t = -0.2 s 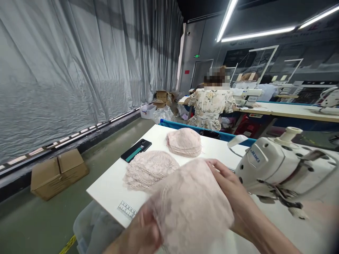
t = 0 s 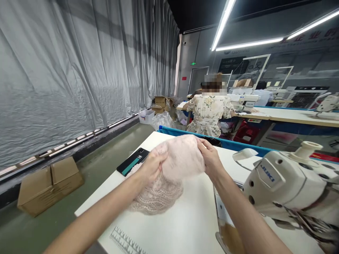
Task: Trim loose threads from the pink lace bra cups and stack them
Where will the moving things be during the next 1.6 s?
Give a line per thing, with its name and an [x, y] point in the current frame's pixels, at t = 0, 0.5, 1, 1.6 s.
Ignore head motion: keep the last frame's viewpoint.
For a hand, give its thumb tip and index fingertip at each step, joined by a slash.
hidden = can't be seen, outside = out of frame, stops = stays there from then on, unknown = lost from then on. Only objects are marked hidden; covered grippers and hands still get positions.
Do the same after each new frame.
pink lace bra cup: [181, 158] [185, 150] stops
left hand: [175, 153]/[173, 147] [179, 141]/[176, 137] [174, 176]/[176, 170] [163, 185]/[166, 186]
right hand: [196, 138]/[194, 140] [195, 138]/[198, 138] [179, 158]/[178, 159] [176, 188]/[173, 183]

